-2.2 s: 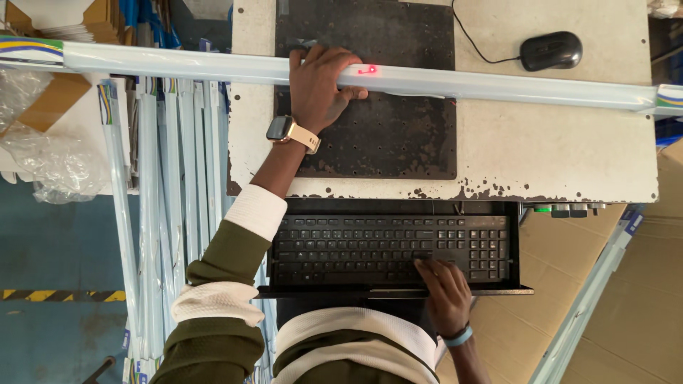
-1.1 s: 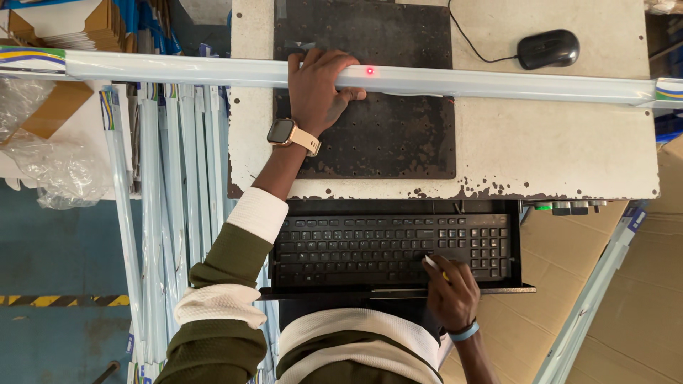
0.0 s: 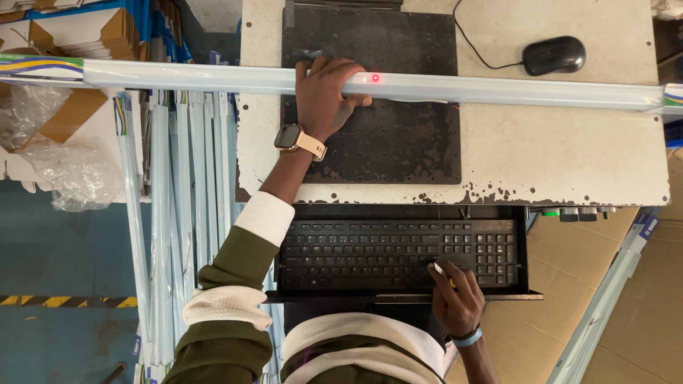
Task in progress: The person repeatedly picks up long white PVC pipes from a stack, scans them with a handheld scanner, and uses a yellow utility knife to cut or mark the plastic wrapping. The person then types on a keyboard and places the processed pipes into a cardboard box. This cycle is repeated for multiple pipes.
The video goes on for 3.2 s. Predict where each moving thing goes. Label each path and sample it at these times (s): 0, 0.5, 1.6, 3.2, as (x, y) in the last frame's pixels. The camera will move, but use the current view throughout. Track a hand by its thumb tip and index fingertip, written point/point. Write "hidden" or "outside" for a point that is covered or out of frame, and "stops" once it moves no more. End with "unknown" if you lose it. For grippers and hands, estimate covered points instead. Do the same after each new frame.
yellow utility knife: (450, 281) (450, 280) (451, 278) (484, 250)
left hand: (371, 102)/(361, 75) (371, 101)/(362, 76) (372, 101)/(362, 75) (47, 255)/(17, 278)
right hand: (443, 278)/(433, 264) (442, 278)/(433, 265) (443, 278)/(434, 264) (468, 230)/(463, 227)

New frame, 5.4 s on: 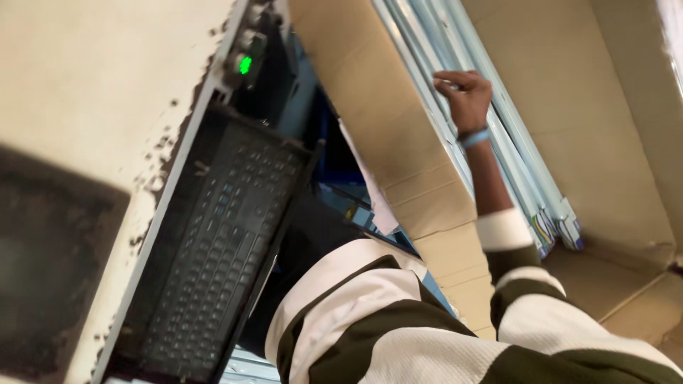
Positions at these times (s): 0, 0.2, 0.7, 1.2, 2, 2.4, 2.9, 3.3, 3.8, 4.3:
long white wrapped tube: hidden hidden (440, 89) (444, 89) (222, 44) (202, 95) (127, 209) (71, 244) (94, 237) (91, 230)
yellow utility knife: hidden hidden hidden hidden (479, 95) (478, 107) (239, 176) (159, 202) (139, 210) (114, 225)
left hand: (34, 282)/outside (72, 242)/(41, 242) (95, 223)/(68, 220) (86, 219)/(57, 218) (243, 226)/(222, 181) (279, 150)/(275, 112) (150, 208)/(125, 184) (94, 227)/(66, 214) (110, 226)/(93, 204) (109, 219)/(95, 200)
right hand: (435, 88)/(435, 84) (439, 127)/(450, 122) (433, 148)/(452, 140) (483, 151)/(485, 147) (431, 115)/(447, 91) (432, 125)/(446, 106) (206, 175)/(191, 161) (147, 208)/(125, 195) (117, 215)/(112, 209) (87, 227)/(89, 224)

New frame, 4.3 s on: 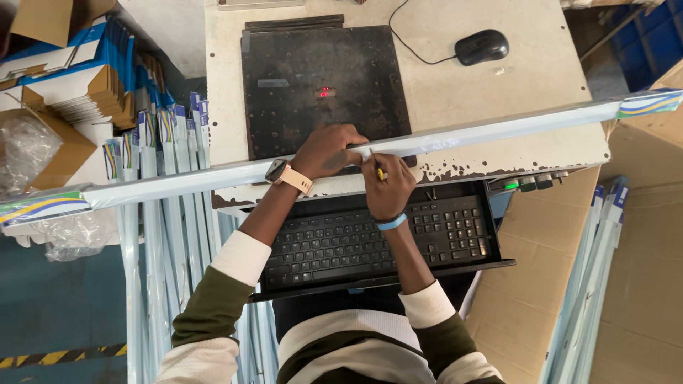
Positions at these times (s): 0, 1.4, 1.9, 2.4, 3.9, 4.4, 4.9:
yellow utility knife: (379, 171) (402, 177) (409, 162) (407, 170) hidden hidden hidden
right hand: (370, 157)/(374, 158) (391, 159)/(393, 157) (401, 147)/(404, 147) (399, 157)/(403, 156) (404, 143)/(407, 141) (409, 145)/(411, 142) (378, 159)/(380, 154)

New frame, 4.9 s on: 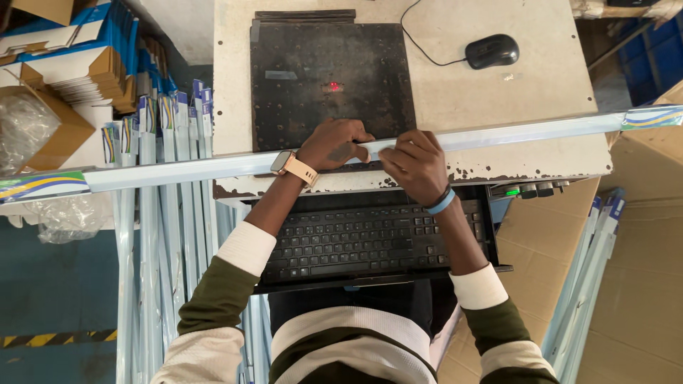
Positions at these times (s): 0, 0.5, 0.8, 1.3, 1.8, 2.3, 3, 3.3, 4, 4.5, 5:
yellow utility knife: hidden hidden hidden hidden hidden (441, 126) (433, 119) (437, 121) (416, 164) (429, 152) (416, 146)
left hand: (368, 162)/(373, 145) (368, 163)/(373, 148) (368, 163)/(373, 147) (367, 162)/(373, 148) (367, 161)/(372, 147) (380, 149)/(381, 134) (379, 144)/(383, 145) (376, 151)/(382, 143) (392, 145)/(384, 142) (382, 145)/(384, 144) (386, 158)/(377, 142)
right hand: (383, 159)/(385, 154) (383, 162)/(383, 156) (385, 163)/(384, 156) (402, 158)/(403, 152) (415, 155)/(416, 149) (427, 119)/(429, 114) (428, 109)/(430, 110) (430, 112)/(429, 111) (406, 152)/(409, 145) (414, 144)/(428, 128) (399, 141)/(410, 126)

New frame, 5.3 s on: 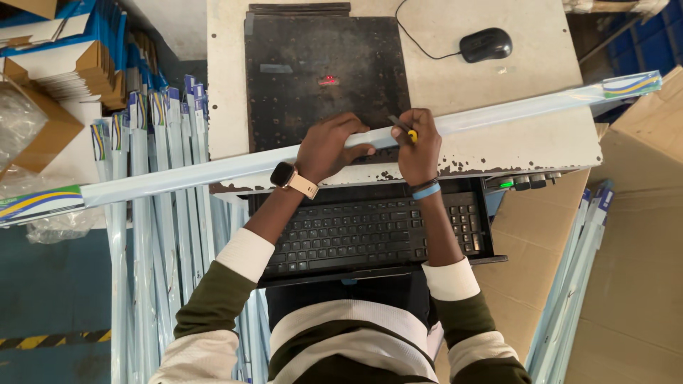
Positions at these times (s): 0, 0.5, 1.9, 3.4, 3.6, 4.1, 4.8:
yellow utility knife: (409, 132) (398, 134) hidden (410, 143) (436, 145) (410, 115) (410, 151)
left hand: (374, 153)/(364, 134) (374, 154)/(363, 136) (371, 135)/(364, 138) (369, 135)/(360, 140) (364, 138)/(361, 140) (374, 129)/(367, 131) (377, 142)/(365, 143)
right hand: (393, 128)/(404, 118) (377, 137)/(382, 112) (387, 154)/(386, 150) (414, 145)/(415, 141) (422, 128)/(423, 129) (408, 110)/(412, 110) (403, 145)/(402, 141)

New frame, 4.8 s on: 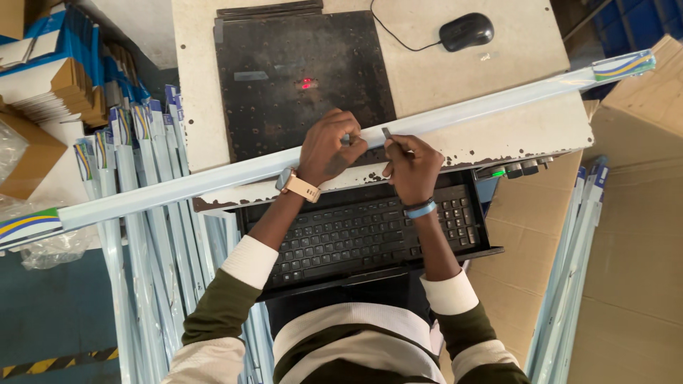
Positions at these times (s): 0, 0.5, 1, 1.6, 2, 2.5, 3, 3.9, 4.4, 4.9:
long white wrapped tube: (336, 145) (334, 146) (314, 125) (285, 83) (283, 84) (282, 85) (282, 85) (288, 84) stops
yellow utility knife: (397, 147) (428, 135) (385, 106) (381, 100) (378, 97) (435, 133) stops
left hand: (362, 142)/(350, 144) (326, 102)/(302, 87) (314, 140)/(298, 121) (308, 98)/(292, 75) (311, 97)/(295, 75) stops
right hand: (389, 142)/(388, 139) (415, 125)/(417, 121) (360, 126)/(366, 92) (329, 92)/(340, 63) (356, 95)/(368, 78) (405, 173)/(409, 160) (390, 258)/(398, 241) (389, 249)/(400, 229) (394, 247)/(401, 231) (395, 246)/(400, 232)

